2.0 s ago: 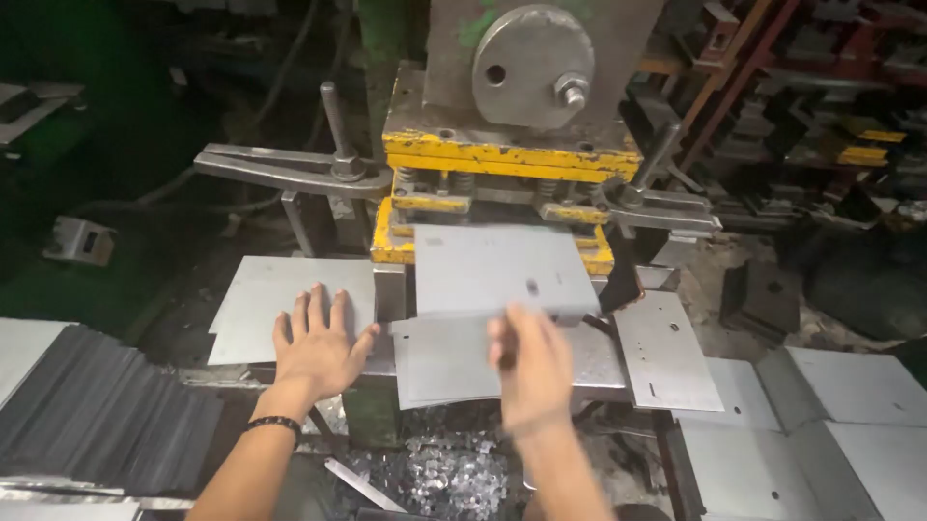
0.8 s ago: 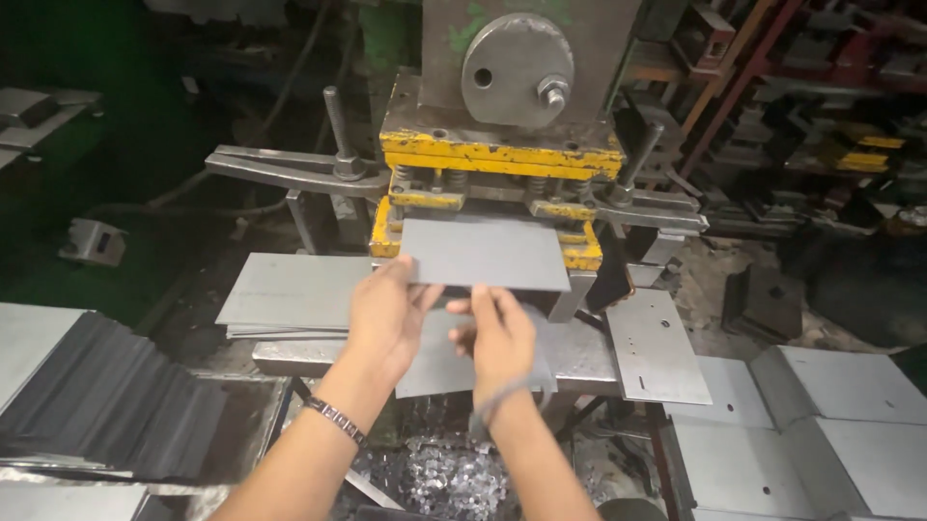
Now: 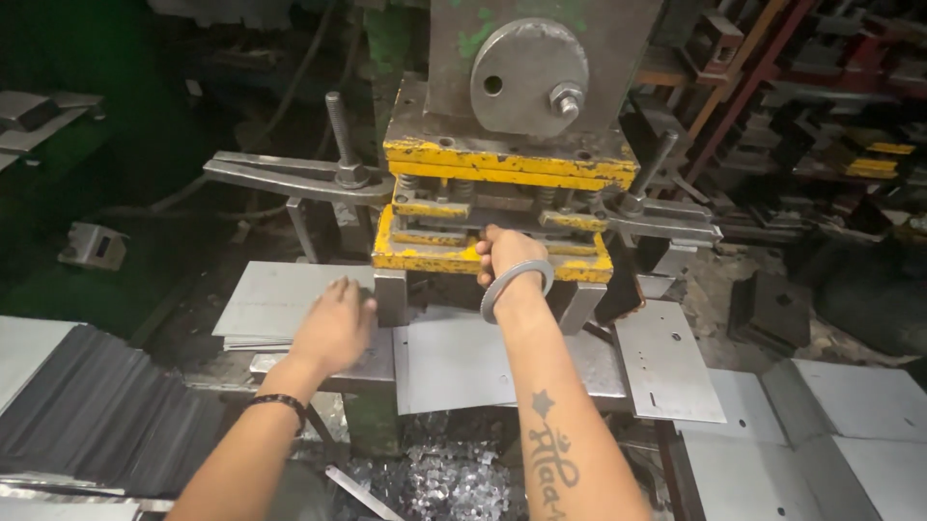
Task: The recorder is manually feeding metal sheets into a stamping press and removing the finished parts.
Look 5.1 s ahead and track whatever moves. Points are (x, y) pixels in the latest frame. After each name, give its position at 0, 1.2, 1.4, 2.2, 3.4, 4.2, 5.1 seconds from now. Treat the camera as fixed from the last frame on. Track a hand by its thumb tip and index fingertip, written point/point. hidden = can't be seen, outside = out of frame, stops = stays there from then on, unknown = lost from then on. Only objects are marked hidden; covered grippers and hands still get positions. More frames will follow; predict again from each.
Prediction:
grey metal sheet: (490, 232) (497, 227) (497, 258) (479, 366) stops
grey metal sheet: (294, 301) (294, 301) (294, 301) (300, 329) (485, 276) (492, 234) (495, 233)
left hand: (370, 304)/(354, 287) (389, 344)/(354, 292) (390, 344)/(356, 292) (320, 246)/(305, 243) (391, 286)/(410, 281) (367, 326)/(326, 293) (377, 339)/(328, 295)
right hand: (493, 229)/(487, 237) (497, 223)/(493, 227) (498, 283)/(497, 291) (472, 415)/(461, 441) (480, 313)/(464, 317) (483, 233)/(481, 235) (499, 229)/(486, 240)

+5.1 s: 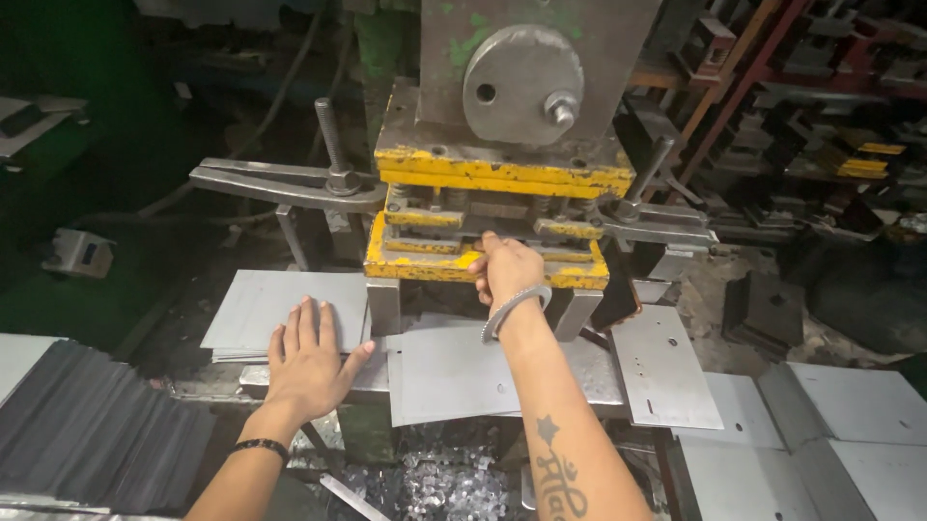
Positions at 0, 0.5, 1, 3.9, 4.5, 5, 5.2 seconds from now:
grey metal sheet: (485, 240) (484, 242) (467, 376) stops
grey metal sheet: (284, 310) (284, 310) (284, 310) (434, 326) (486, 245) stops
left hand: (367, 348)/(319, 303) (376, 355)/(320, 304) (376, 355)/(319, 304) (335, 313)/(342, 312) (398, 277)/(412, 280) (374, 357)/(330, 301) (373, 362)/(331, 302)
right hand: (489, 236)/(477, 247) (491, 235)/(483, 244) (490, 317)/(480, 316) (447, 474)/(437, 474) (480, 247)/(472, 253) (486, 236)/(480, 247) (490, 232)/(481, 243)

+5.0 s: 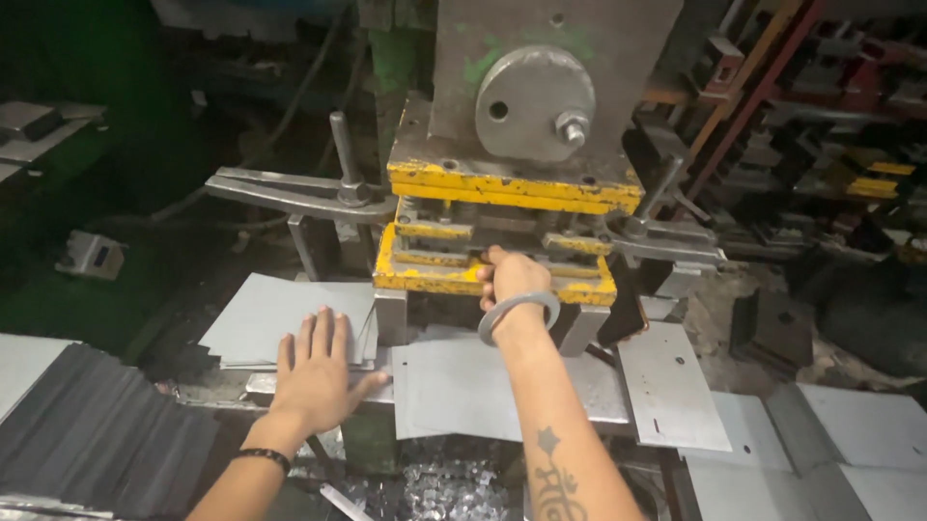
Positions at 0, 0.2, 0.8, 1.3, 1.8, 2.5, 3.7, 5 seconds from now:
grey metal sheet: (495, 256) (493, 255) (492, 253) (497, 367) (481, 381) (481, 381) (481, 381) hidden
grey metal sheet: (287, 318) (287, 318) (287, 318) (287, 318) (344, 342) (492, 249) (493, 250) (482, 385)
grey metal sheet: hidden hidden hidden hidden hidden (292, 318) (292, 318) (270, 337)
left hand: (379, 366)/(337, 310) (378, 372)/(337, 311) (377, 372)/(334, 314) (377, 370)/(339, 313) (323, 262)/(327, 269) (362, 283)/(381, 280) (375, 363)/(342, 315) (288, 383)/(310, 338)
right hand: (493, 247)/(486, 258) (496, 243)/(487, 254) (492, 240)/(494, 244) (496, 420)/(483, 430) (475, 458)/(463, 478) (479, 245)/(476, 247) (496, 245)/(485, 255) (497, 459)/(485, 484)

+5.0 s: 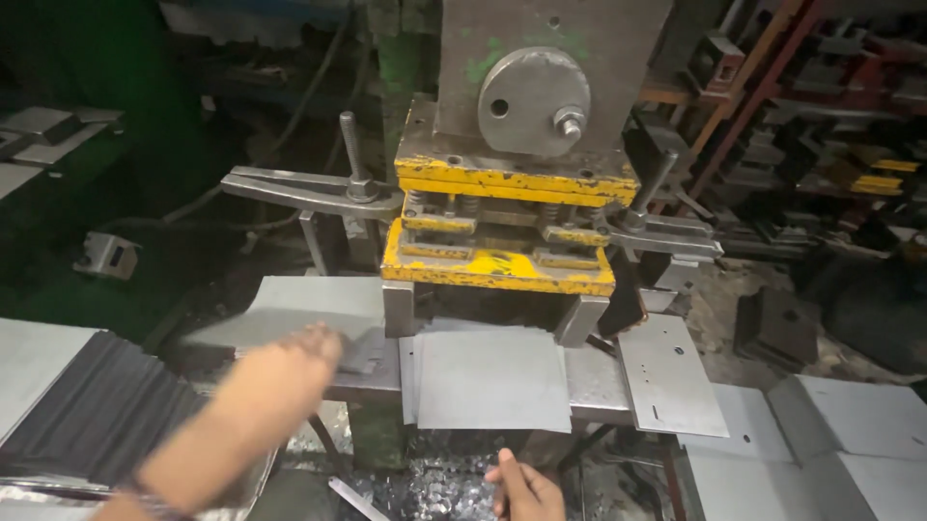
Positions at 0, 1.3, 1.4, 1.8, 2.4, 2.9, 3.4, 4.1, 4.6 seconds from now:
grey metal sheet: (282, 333) (501, 269) (508, 275) (500, 251) (500, 253) (500, 250) (499, 250) (481, 376) (479, 379)
grey metal sheet: (319, 300) (319, 300) (319, 300) (319, 300) (319, 300) (319, 300) (319, 300) (308, 326) (378, 399)
left hand: (301, 377)/(322, 333) (333, 312)/(329, 313) (369, 355)/(341, 318) (391, 381)/(341, 315) (389, 383)/(342, 316) (390, 381)/(343, 316) (388, 382)/(341, 318) (357, 380)/(342, 335) (337, 309)/(331, 310)
right hand: (503, 456)/(492, 481) (497, 273)/(488, 280) (503, 286)/(494, 292) (495, 242)/(490, 252) (505, 245)/(494, 258) (504, 246)/(493, 258) (506, 237)/(516, 240) (485, 422)/(477, 450) (453, 474)/(449, 478)

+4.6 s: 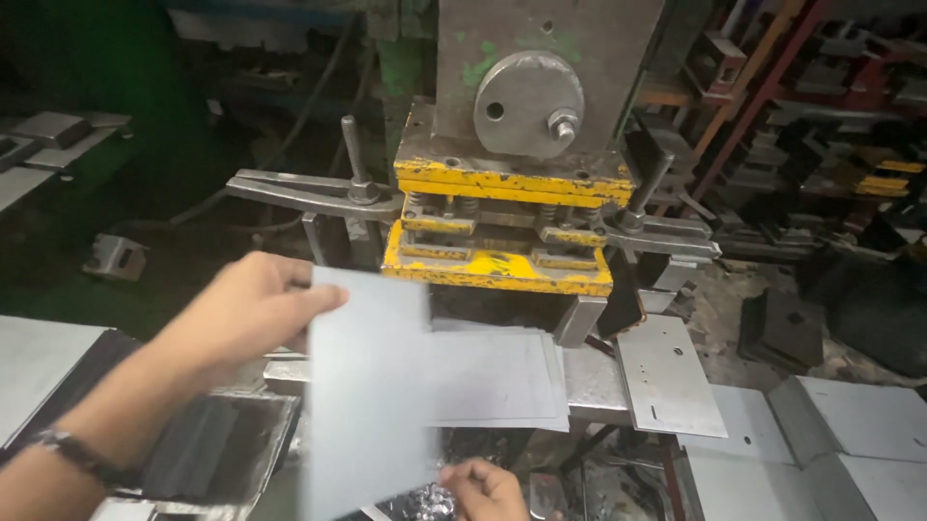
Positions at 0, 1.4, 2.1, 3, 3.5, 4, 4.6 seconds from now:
grey metal sheet: (371, 391) (491, 249) (492, 243) (465, 348) (466, 370) stops
grey metal sheet: hidden (310, 313) (310, 313) (310, 313) (294, 325) (443, 384) (494, 270)
left hand: (333, 306)/(328, 307) (395, 362)/(359, 312) (390, 360)/(359, 311) (388, 357)/(358, 313) (319, 374)/(334, 341) (374, 288)/(384, 299) (401, 294)/(412, 294)
right hand: (451, 472)/(448, 476) (491, 244)/(484, 256) (489, 243)/(483, 259) (484, 403)/(479, 425) unknown

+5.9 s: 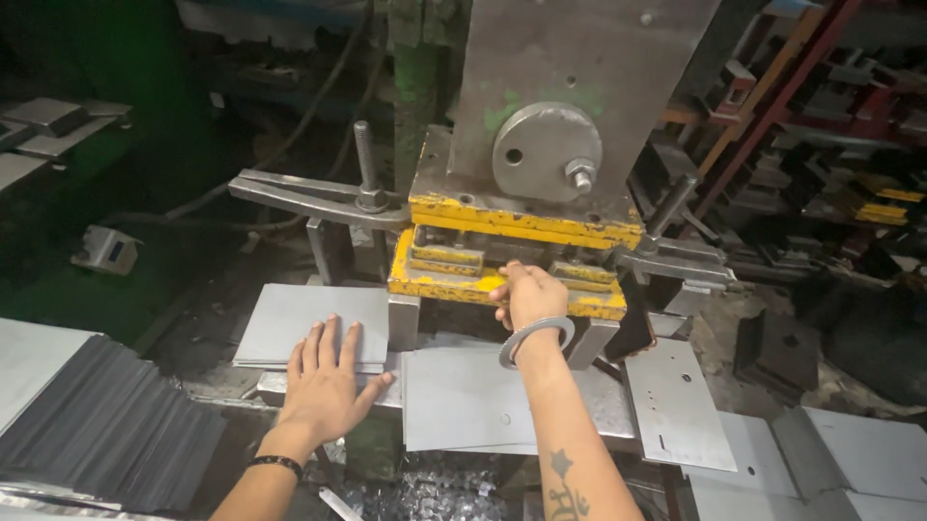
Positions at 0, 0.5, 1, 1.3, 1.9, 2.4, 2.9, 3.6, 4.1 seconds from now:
grey metal sheet: (505, 266) (502, 258) (486, 388) stops
grey metal sheet: (311, 324) (311, 324) (311, 324) (311, 324) (317, 336) (392, 391) (552, 311) (518, 266) (519, 265)
left hand: (387, 377)/(350, 323) (388, 377)/(351, 323) (389, 373)/(352, 321) (391, 375)/(354, 319) (368, 385)/(361, 335) (332, 284)/(325, 288) (456, 317)/(461, 307) (346, 281)/(357, 277) (406, 364)/(364, 314)
right hand: (515, 262)/(501, 272) (518, 260)/(512, 268) (506, 427)/(494, 461) (510, 417)/(496, 451) (514, 421)/(488, 455) (470, 454)/(456, 478) (520, 339)/(506, 341) (506, 257)/(499, 266) (506, 258)/(503, 275)

